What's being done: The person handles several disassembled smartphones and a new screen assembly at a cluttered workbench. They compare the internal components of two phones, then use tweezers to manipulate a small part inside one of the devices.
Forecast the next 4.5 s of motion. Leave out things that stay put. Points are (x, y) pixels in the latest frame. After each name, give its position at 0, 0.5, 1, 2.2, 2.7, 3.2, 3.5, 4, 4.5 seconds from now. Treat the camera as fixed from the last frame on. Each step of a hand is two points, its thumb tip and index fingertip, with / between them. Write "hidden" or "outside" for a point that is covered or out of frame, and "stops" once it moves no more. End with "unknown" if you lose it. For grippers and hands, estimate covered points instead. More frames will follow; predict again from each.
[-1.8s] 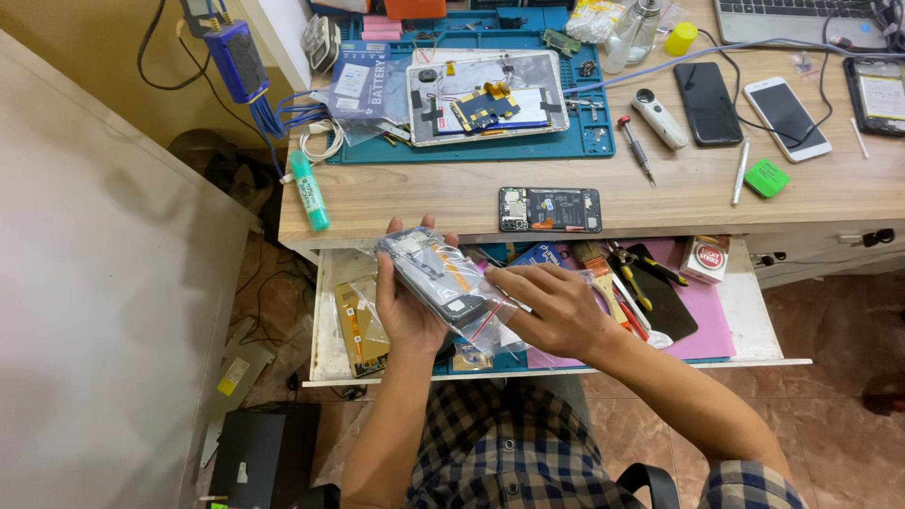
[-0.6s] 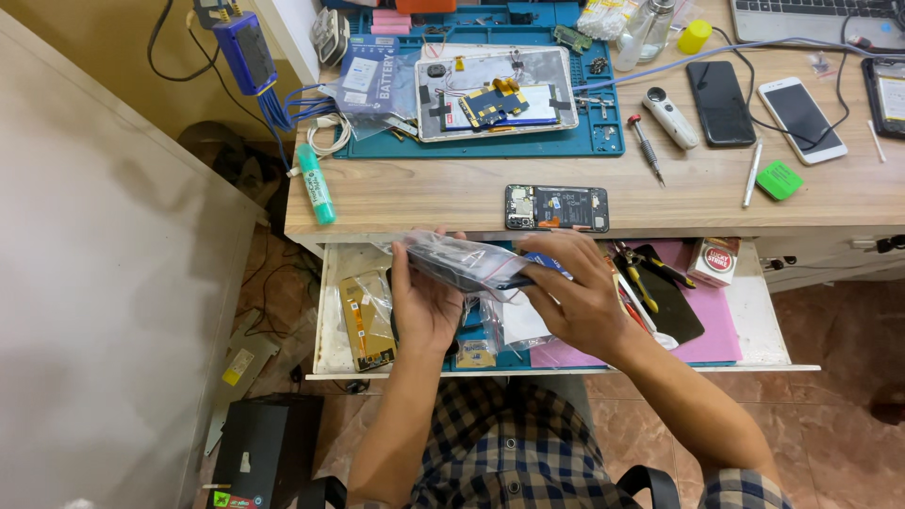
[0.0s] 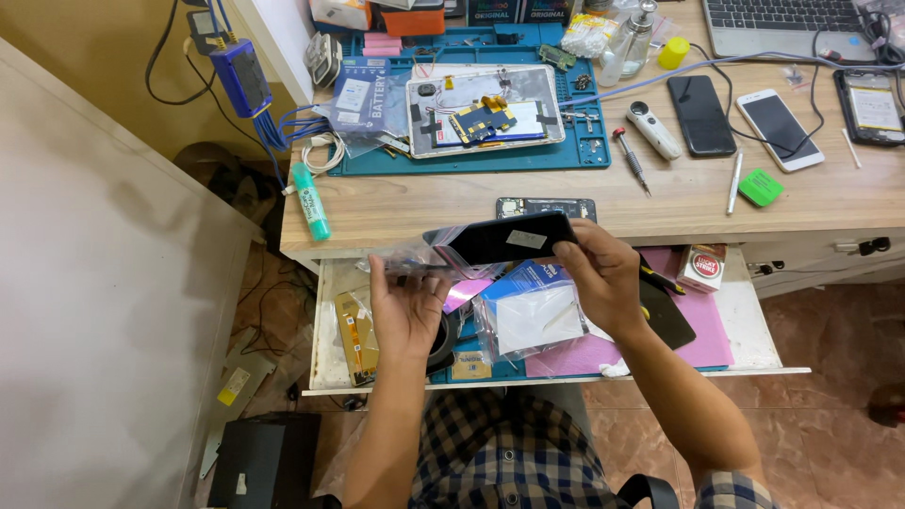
phone screen assembly with orange flex cable: (502, 239) (519, 224) (528, 217) (543, 229) (528, 249) (526, 249) (520, 252) (515, 244) (467, 243)
clear zip bag with blue back cover: (428, 259) (416, 254) (414, 255) (413, 246) (408, 241) (408, 242) (406, 244) (398, 244) (394, 261)
left hand: (376, 266)/(401, 269) (369, 266)/(395, 272) (366, 265)/(393, 269) (355, 265)/(386, 268) (353, 265)/(387, 262) (356, 269)/(389, 264) (354, 270)/(386, 268) (346, 274)/(378, 269) (336, 281)/(365, 281)
right hand: (564, 247)/(547, 247) (588, 238)/(575, 237) (592, 232)/(580, 231) (579, 265)/(575, 269) (565, 289)/(558, 292) (563, 299)/(556, 296) (556, 294)/(550, 293) (561, 268)/(551, 270) (507, 263)/(496, 263)

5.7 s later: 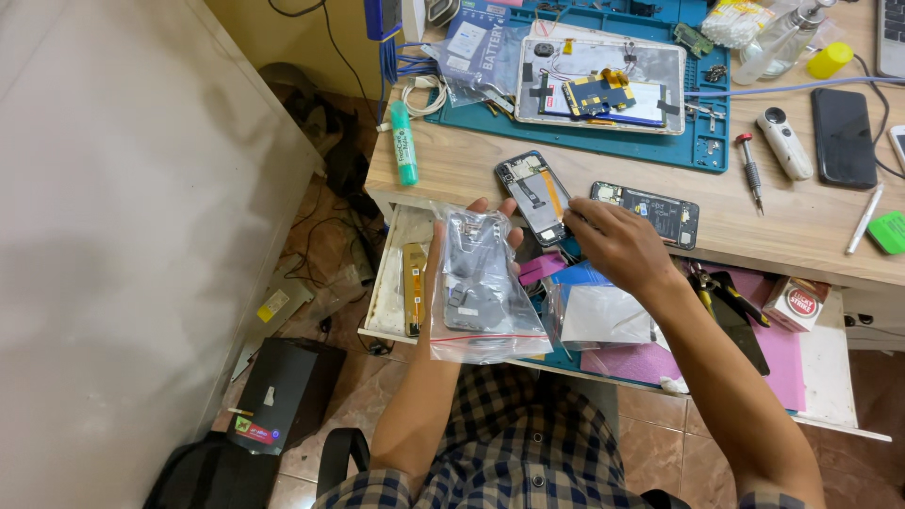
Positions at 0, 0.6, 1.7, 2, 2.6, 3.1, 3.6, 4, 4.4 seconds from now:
phone screen assembly with orange flex cable: (537, 198) (530, 189) (550, 179) stops
clear zip bag with blue back cover: (479, 281) (481, 277) (482, 272) (485, 275) (486, 272) (487, 273) (484, 272) (486, 267) (535, 239)
opened Huawei phone with battery: (645, 215) (645, 215) (645, 215) (642, 213) (640, 214) (643, 211) (643, 209) (651, 206) (667, 196)
left hand: (440, 231)/(484, 207) (437, 227)/(481, 206) (432, 235)/(467, 217) (436, 234)/(474, 216) (442, 233)/(478, 216) (440, 235)/(479, 217) (437, 235)/(474, 218) (438, 235)/(473, 219) (473, 232)/(497, 227)
right hand: (579, 231)/(569, 227) (564, 232)/(556, 218) (591, 320)/(584, 314) (661, 258)/(676, 207) (658, 256)/(671, 194) (656, 254)/(673, 196) (655, 252)/(674, 195) (655, 249)/(680, 195) (603, 314)/(598, 277)

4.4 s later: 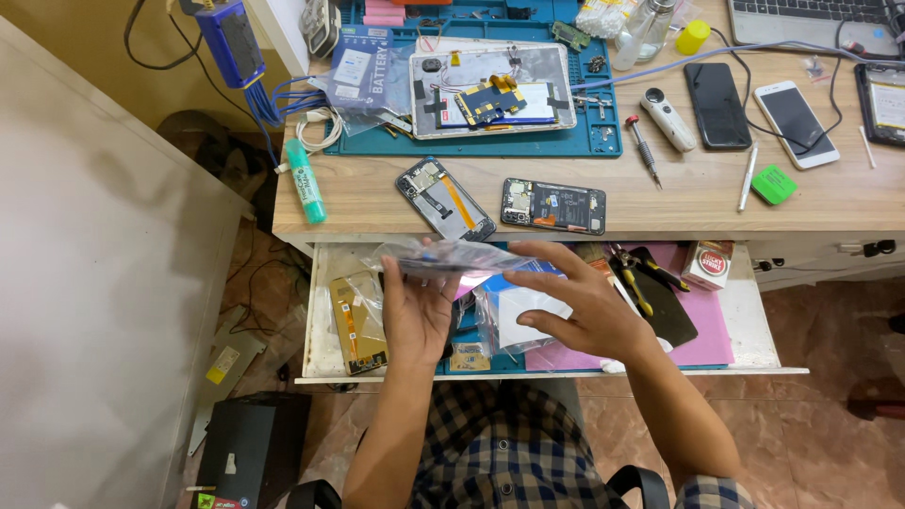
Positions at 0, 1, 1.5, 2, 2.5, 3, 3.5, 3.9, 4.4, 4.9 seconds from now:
clear zip bag with blue back cover: (450, 259) (493, 241) (497, 245) (503, 252) (504, 253) (468, 249) (449, 236) (430, 227) (425, 220) (422, 213)
black phone back cover: hidden (490, 243) (493, 247) (498, 254) (510, 255) (559, 232) (595, 206) (601, 190) (566, 218) (570, 221)
left hand: (385, 265)/(412, 253) (438, 281)/(441, 268) (440, 288)/(443, 270) (447, 294)/(450, 270) (445, 292)/(448, 269) (423, 290)/(420, 279) (405, 286)/(402, 284) (392, 280)/(386, 270) (394, 273)/(385, 252) (397, 261)/(390, 246)
right hand: (519, 324)/(507, 290) (558, 253)/(566, 262) (590, 254)/(566, 250) (553, 274)/(566, 252) (564, 254)/(571, 272) (621, 235)/(613, 248) (653, 222)/(648, 231) (645, 227)/(647, 222) (600, 260)/(586, 260) (604, 262)/(594, 262)

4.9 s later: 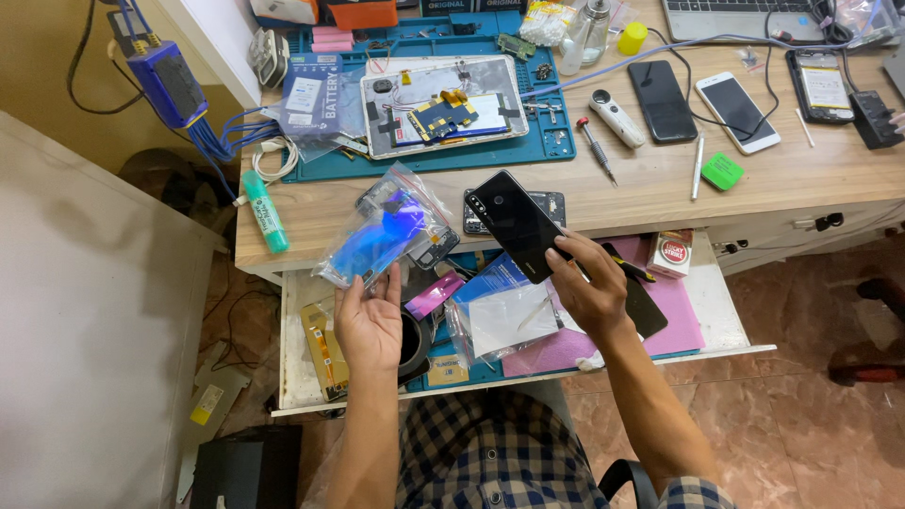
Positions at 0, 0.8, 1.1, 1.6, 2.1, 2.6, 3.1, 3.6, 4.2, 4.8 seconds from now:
phone screen assembly with orange flex cable: (410, 223) (410, 223) (410, 223) (410, 223) (410, 223) (410, 223) (410, 223) (410, 223) (403, 224) (459, 247)
clear zip bag with blue back cover: (380, 232) (382, 237) (384, 227) (381, 222) (381, 222) (381, 222) (381, 222) (377, 217) (348, 184) (344, 191)
black phone back cover: (519, 226) (539, 232) (567, 221) (599, 211) (635, 197) (614, 203) stops
left hand: (359, 282)/(351, 268) (353, 305)/(334, 282) (345, 292)/(327, 274) (349, 312)/(325, 296) (405, 336)/(407, 312) (396, 325)/(392, 304) (374, 301)/(369, 276) (356, 282)/(351, 255) (312, 264)/(329, 236) (339, 266)/(342, 236)
right hand: (557, 263)/(547, 264) (574, 261)/(578, 265) (605, 252)/(606, 259) (641, 235)/(640, 241) (673, 226)/(676, 231) (645, 228)/(666, 213) (655, 230)/(694, 206) (477, 288)/(475, 277) (423, 256)/(414, 245) (488, 281)/(476, 278)

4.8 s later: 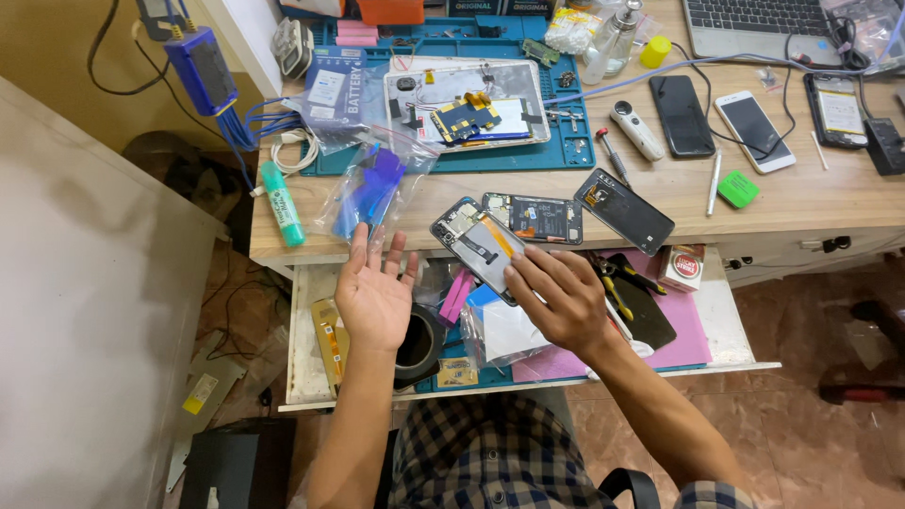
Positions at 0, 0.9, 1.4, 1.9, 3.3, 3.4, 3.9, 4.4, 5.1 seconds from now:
phone screen assembly with orange flex cable: (485, 249) (463, 229) (463, 217) (416, 197) (426, 217) (427, 218) (438, 227) (430, 217) (438, 223)
left hand: (362, 261)/(363, 231) (435, 227)/(474, 206) (442, 209)/(480, 192) (399, 202)/(431, 172) (405, 211)/(443, 199) (406, 211)/(444, 199) (431, 231)/(444, 199) (401, 208)/(448, 195) (428, 224)/(453, 201)
right hand: (516, 285)/(504, 282) (502, 311)/(510, 281) (536, 239)/(536, 217) (545, 234)/(548, 214) (531, 254)/(548, 202) (530, 253)/(547, 202) (533, 259)/(544, 207) (536, 259)/(535, 223) (534, 259)/(536, 221)

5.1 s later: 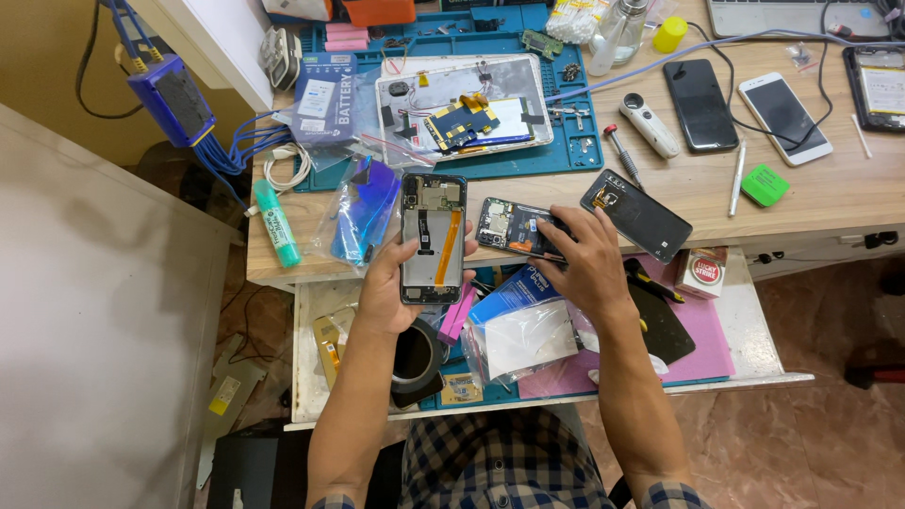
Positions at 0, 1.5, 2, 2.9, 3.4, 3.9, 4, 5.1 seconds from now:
opened Huawei phone with battery: (527, 230) (528, 232) (527, 232) (527, 231) (526, 231) (525, 229) (525, 229) (554, 211)
left hand: (416, 247)/(443, 219) (402, 239)/(450, 225) (399, 240)/(447, 226) (407, 249)/(443, 225) (430, 248)/(423, 219) (443, 263)/(426, 215) stops
right hand: (538, 269)/(538, 230) (539, 271)/(537, 231) (539, 271)/(537, 232) (538, 271)/(537, 231) (539, 270)/(538, 231) (535, 265)/(537, 233) (535, 266)/(536, 233) (569, 237)/(564, 225)

